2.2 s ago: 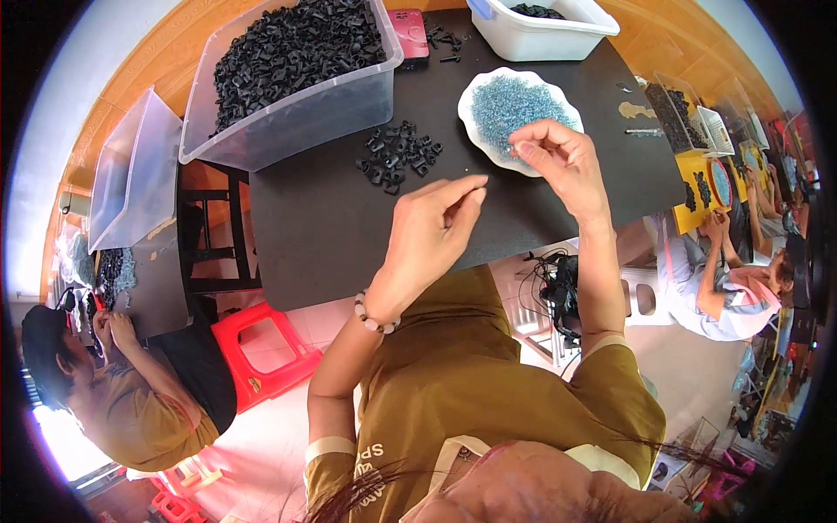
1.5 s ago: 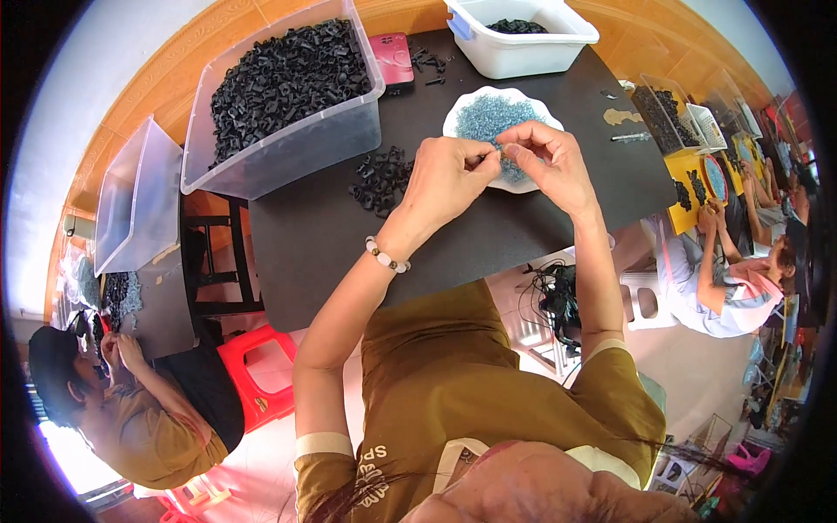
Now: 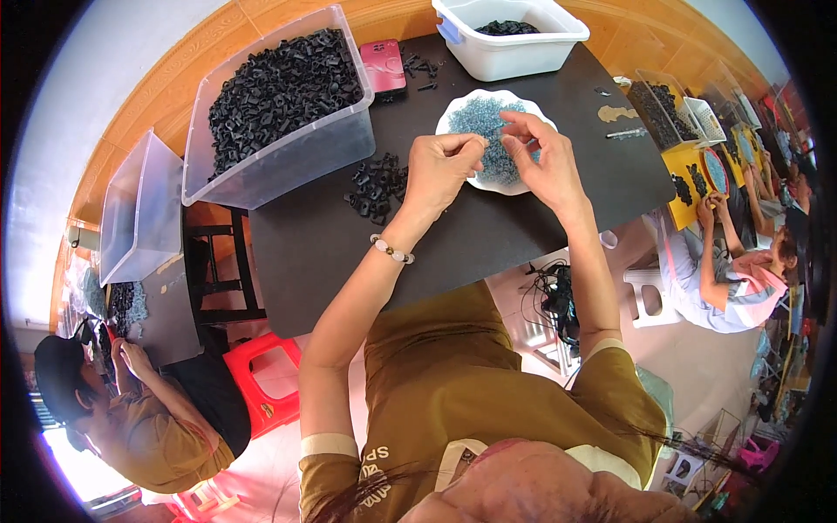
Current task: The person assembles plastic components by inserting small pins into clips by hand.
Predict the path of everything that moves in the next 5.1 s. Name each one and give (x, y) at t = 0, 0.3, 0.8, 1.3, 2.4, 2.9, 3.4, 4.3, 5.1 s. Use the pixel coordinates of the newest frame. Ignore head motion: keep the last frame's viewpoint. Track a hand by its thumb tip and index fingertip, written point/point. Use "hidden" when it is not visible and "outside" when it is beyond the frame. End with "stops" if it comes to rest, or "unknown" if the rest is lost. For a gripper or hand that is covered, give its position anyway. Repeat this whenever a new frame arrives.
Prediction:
black plastic clip half: hidden hidden (433, 263) (422, 276) (390, 278) (390, 278) (389, 278) (409, 285) (420, 292)
small blue metal spring: hidden (486, 158) (439, 257) (424, 272) hidden hidden hidden hidden hidden
black plastic clip half: hidden hidden hidden hidden (404, 215) (404, 218) (397, 216) (420, 281) (429, 289)
left hand: (481, 142)/(487, 146) (481, 156)/(486, 159) (441, 275)/(435, 251) (421, 287)/(422, 267) (385, 285)/(393, 269) (387, 286)/(394, 269) (387, 286)/(394, 268) (415, 295)/(407, 271) (425, 299)/(418, 279)
right hand: (510, 135)/(508, 128) (495, 155)/(494, 148) (450, 254)/(450, 242) (435, 280)/(423, 265) (417, 211)/(416, 203) (405, 229)/(413, 211) (406, 220)/(407, 211) (425, 274)/(419, 266) (435, 285)/(436, 281)

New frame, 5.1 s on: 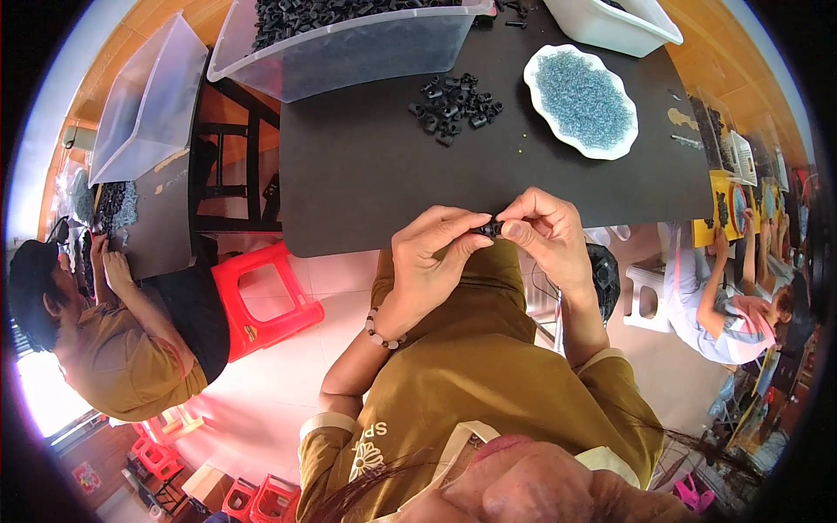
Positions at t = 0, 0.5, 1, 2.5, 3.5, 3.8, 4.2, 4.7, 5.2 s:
black plastic clip half: (494, 229) (497, 239) (489, 240) (496, 233) outside hidden hidden hidden hidden
black plastic clip half: hidden hidden hidden hidden hidden (476, 115) (473, 125) (467, 158) (461, 194)
left hand: (485, 239)/(485, 215) (482, 250)/(490, 228) (475, 249)/(486, 230) (481, 245)/(489, 222) (455, 201)/(457, 192) (454, 202)/(458, 195) (455, 203)/(459, 195) (471, 204)/(467, 185) (456, 199)/(460, 183)
right hand: (504, 226)/(502, 222) (498, 237)/(508, 237) (487, 236)/(500, 238) (522, 208)/(472, 224) outside (493, 119)/(489, 103) (489, 132)/(484, 122) (484, 203)/(478, 189) (614, 106)/(609, 93)

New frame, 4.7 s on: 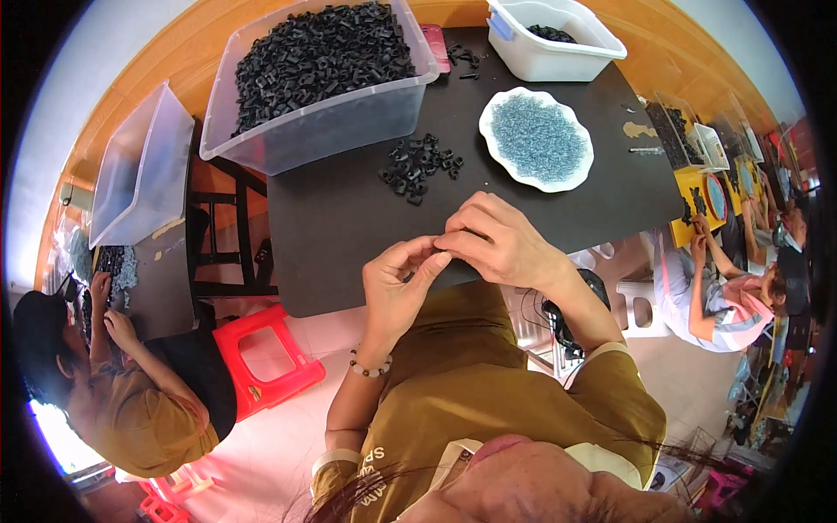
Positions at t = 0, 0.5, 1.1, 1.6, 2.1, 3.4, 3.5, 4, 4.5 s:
black plastic clip half: (437, 213) (434, 247) (436, 251) (432, 247) (460, 251) (437, 263) (432, 263) (429, 265) (440, 266)
small blue metal spring: hidden hidden hidden (562, 134) (504, 197) (439, 261) (433, 260) (431, 262) (442, 265)
black plastic clip half: hidden hidden hidden hidden (452, 175) (452, 175) (452, 175) (447, 180) (451, 264)
left hand: (444, 255)/(439, 238) (430, 252)/(433, 237) (430, 253)/(436, 242) (426, 250)/(433, 240) (446, 252)/(460, 242) (427, 271)/(439, 253) (421, 272)/(433, 254) (421, 274)/(431, 255) (442, 278)/(439, 256)
right hand: (455, 252)/(447, 241) (566, 139)/(560, 127) (563, 144)/(558, 137) (564, 130)/(562, 129) (513, 190)/(506, 186) (472, 173)/(472, 164) (462, 173)/(463, 167) (460, 181)/(458, 172) (461, 259)/(456, 250)

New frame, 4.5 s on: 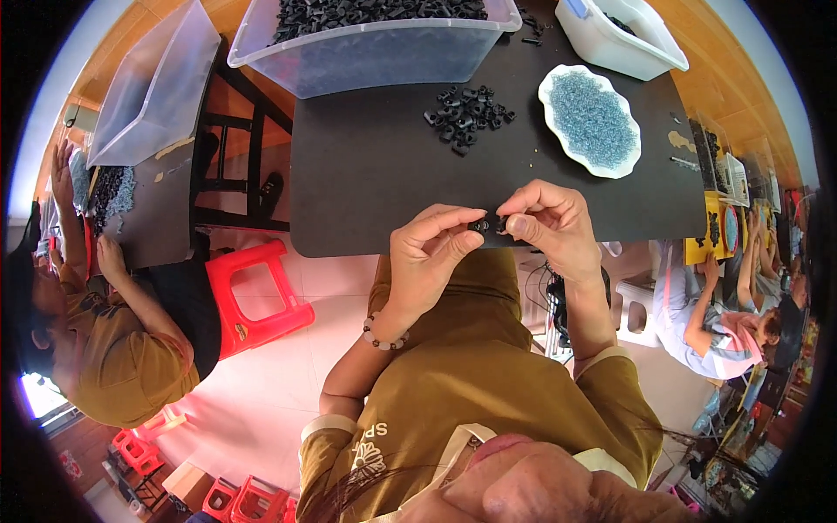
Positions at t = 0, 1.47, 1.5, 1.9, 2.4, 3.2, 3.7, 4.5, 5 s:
black plastic clip half: (481, 225) (489, 248) (489, 248) (490, 252) (482, 234) (499, 240) (493, 239) hidden hidden
black plastic clip half: (502, 225) (497, 248) (497, 248) (497, 250) (491, 232) (511, 238) (507, 235) (636, 23) hidden
left hand: (481, 238)/(481, 213) (476, 250)/(493, 233) (473, 249)/(493, 233) (474, 259)/(489, 238) (475, 240)/(481, 219) (492, 252)/(499, 229) (489, 248)/(492, 227) (472, 205)/(477, 195) (470, 207)/(473, 201)
right hand: (509, 222)/(503, 211) (502, 246)/(513, 247) (501, 247)/(512, 247) (497, 248)/(511, 249) (498, 224)/(496, 228) (525, 219)/(485, 230) (530, 214)/(480, 230) (644, 20)/(646, 15) (523, 121)/(521, 104)

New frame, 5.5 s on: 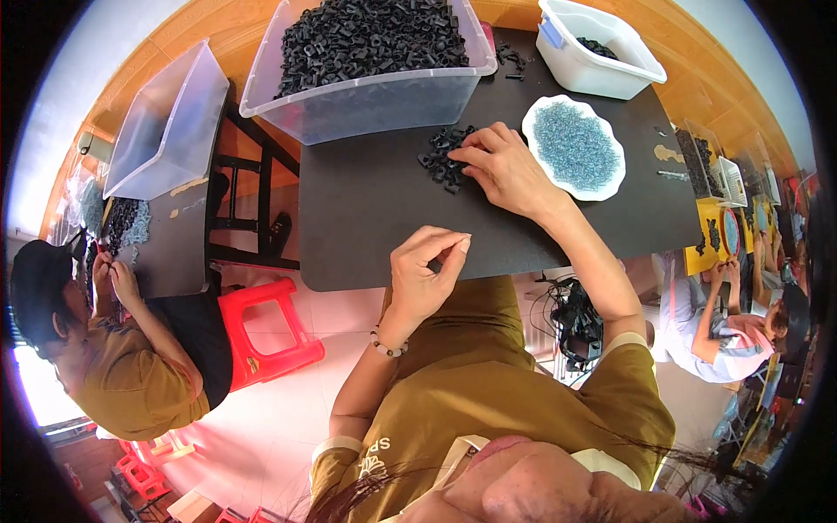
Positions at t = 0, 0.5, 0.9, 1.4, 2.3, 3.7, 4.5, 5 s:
black plastic clip half: hidden (465, 167) (477, 213) (463, 232) (447, 228) (443, 236) (476, 235) (474, 243)
small blue metal spring: hidden hidden hidden hidden hidden hidden (563, 174) (481, 237)
left hand: (463, 242)/(466, 234) (463, 240)/(465, 232) (468, 239)/(463, 211) (466, 242)/(462, 220) (446, 233)/(450, 223) (447, 241)/(445, 220) (473, 239)/(481, 226) (472, 249)/(481, 228)
right hand: (471, 171)/(460, 159) (475, 173)/(468, 157) (482, 223)/(471, 209) (471, 238)/(458, 238) (585, 147)/(581, 137) (561, 150)/(562, 146) (569, 165)/(561, 173) (494, 228)/(487, 234)

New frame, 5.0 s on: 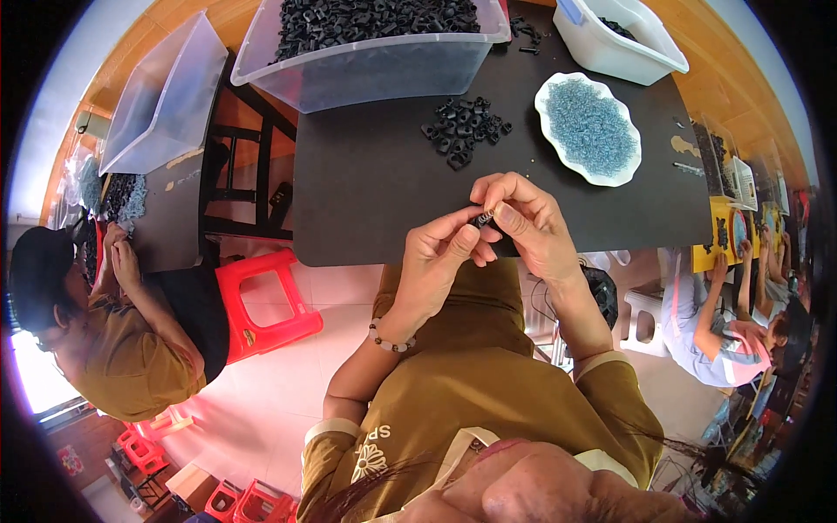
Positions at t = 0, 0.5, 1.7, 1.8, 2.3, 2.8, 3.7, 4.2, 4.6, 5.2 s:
black plastic clip half: (477, 222) (477, 226) (440, 219) (440, 219) (463, 226) (470, 235) (473, 237) (475, 240) stops
small blue metal spring: (485, 217) (480, 223) (444, 219) (444, 219) (468, 226) hidden hidden hidden hidden hidden
black plastic clip half: hidden hidden (494, 134) (496, 132) (492, 213) (483, 234) (486, 236) stops
left hand: (474, 229)/(486, 207) (475, 232)/(487, 212) (445, 229)/(448, 204) (444, 226)/(448, 203) (467, 234)/(470, 210) (473, 242)/(474, 220) (475, 242)/(476, 220) (479, 248)/(478, 225) (469, 250)/(482, 229) (467, 246)/(477, 226)
right hand: (500, 208)/(491, 214) (489, 217)/(479, 208) (496, 140)/(506, 132) (497, 139)/(506, 132) (500, 206)/(491, 203) (493, 228)/(484, 224) (498, 232)/(494, 226) (493, 234)/(494, 233) (490, 244)/(497, 244) (485, 237)/(494, 241)

